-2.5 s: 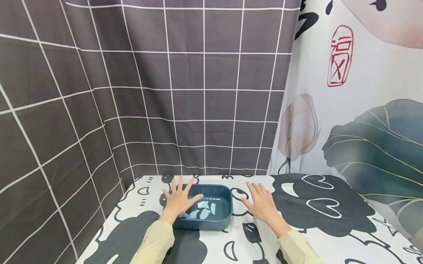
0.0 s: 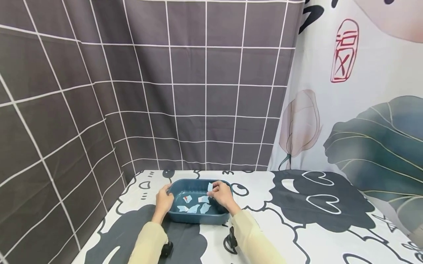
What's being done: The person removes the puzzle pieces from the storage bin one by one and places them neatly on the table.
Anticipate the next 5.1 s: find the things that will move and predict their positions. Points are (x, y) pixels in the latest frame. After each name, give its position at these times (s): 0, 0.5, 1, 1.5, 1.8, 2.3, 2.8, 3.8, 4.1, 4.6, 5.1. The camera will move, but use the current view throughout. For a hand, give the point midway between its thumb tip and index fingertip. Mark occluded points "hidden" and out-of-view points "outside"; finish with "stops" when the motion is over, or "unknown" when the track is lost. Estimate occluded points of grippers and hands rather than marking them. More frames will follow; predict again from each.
small narrow light blue puzzle piece: (210, 188) (233, 185) (241, 204) stops
tapered light blue puzzle piece: (205, 208) (205, 208) (205, 208) (205, 208) (205, 208) (205, 208) (205, 208) (205, 209) (204, 209) (203, 209) (207, 195)
right hand: (213, 190) (235, 182) (245, 202) (250, 201) (239, 184) (211, 192) (207, 201) (211, 208) (210, 209) (209, 208) (212, 192)

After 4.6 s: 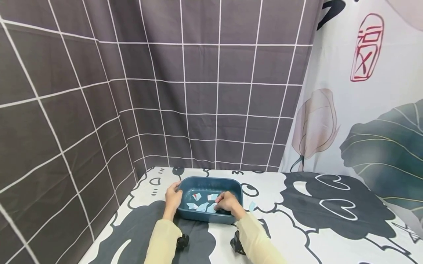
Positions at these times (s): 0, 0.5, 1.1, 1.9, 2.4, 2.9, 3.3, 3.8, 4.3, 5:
tapered light blue puzzle piece: (212, 208) (216, 194) (254, 192) (263, 207) stops
right hand: (217, 208) (221, 191) (262, 190) (273, 201) (268, 193) (234, 179) (216, 194) (207, 203) (209, 207) (205, 205)

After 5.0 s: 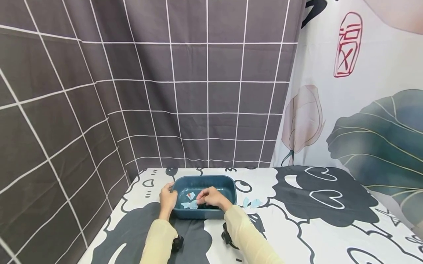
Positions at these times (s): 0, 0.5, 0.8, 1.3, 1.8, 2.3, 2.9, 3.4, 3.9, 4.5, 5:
jagged light blue puzzle piece: (194, 205) (197, 193) (199, 189) (218, 175) (243, 181) (261, 199) (268, 205) stops
right hand: (199, 203) (203, 191) (206, 186) (226, 172) (250, 177) (267, 195) (273, 201) (274, 196) (242, 182) (199, 199) (191, 202)

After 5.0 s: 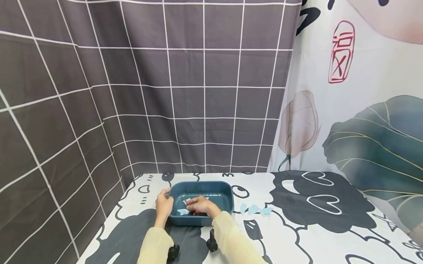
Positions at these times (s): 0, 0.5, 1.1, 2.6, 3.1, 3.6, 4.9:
angular light blue puzzle piece: (183, 212) (183, 212) (182, 215) hidden (179, 208) (191, 199) (267, 198)
right hand: (188, 208) (187, 214) (189, 216) (184, 218) (184, 210) (195, 200) (274, 199)

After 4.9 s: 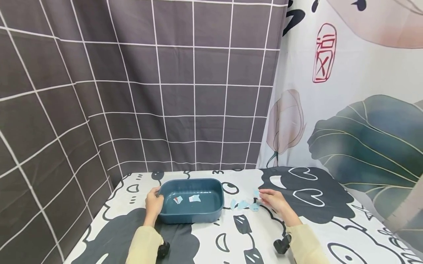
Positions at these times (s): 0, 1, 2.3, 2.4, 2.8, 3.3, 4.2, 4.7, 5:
angular light blue puzzle piece: (256, 194) (264, 204) stops
squarish pale blue puzzle piece: (194, 198) (194, 198) (194, 198) (194, 198) (194, 198) (194, 198) (197, 198) (201, 187) (212, 183)
right hand: (263, 194) (271, 205) (218, 185) (213, 185) (198, 192) (199, 196) (200, 200) (205, 187) (217, 183)

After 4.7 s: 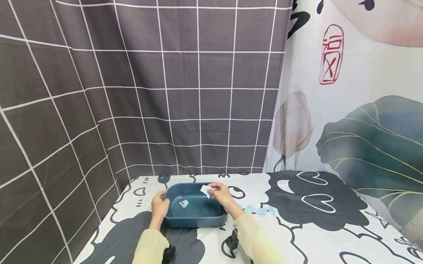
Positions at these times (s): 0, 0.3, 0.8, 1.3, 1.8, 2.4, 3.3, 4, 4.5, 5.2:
squarish pale blue puzzle piece: (206, 191) (217, 187) (246, 189) (271, 199) (282, 208) stops
right hand: (210, 190) (222, 186) (252, 187) (277, 196) (289, 205) (291, 202) (236, 189) (193, 199) (186, 198) (187, 206)

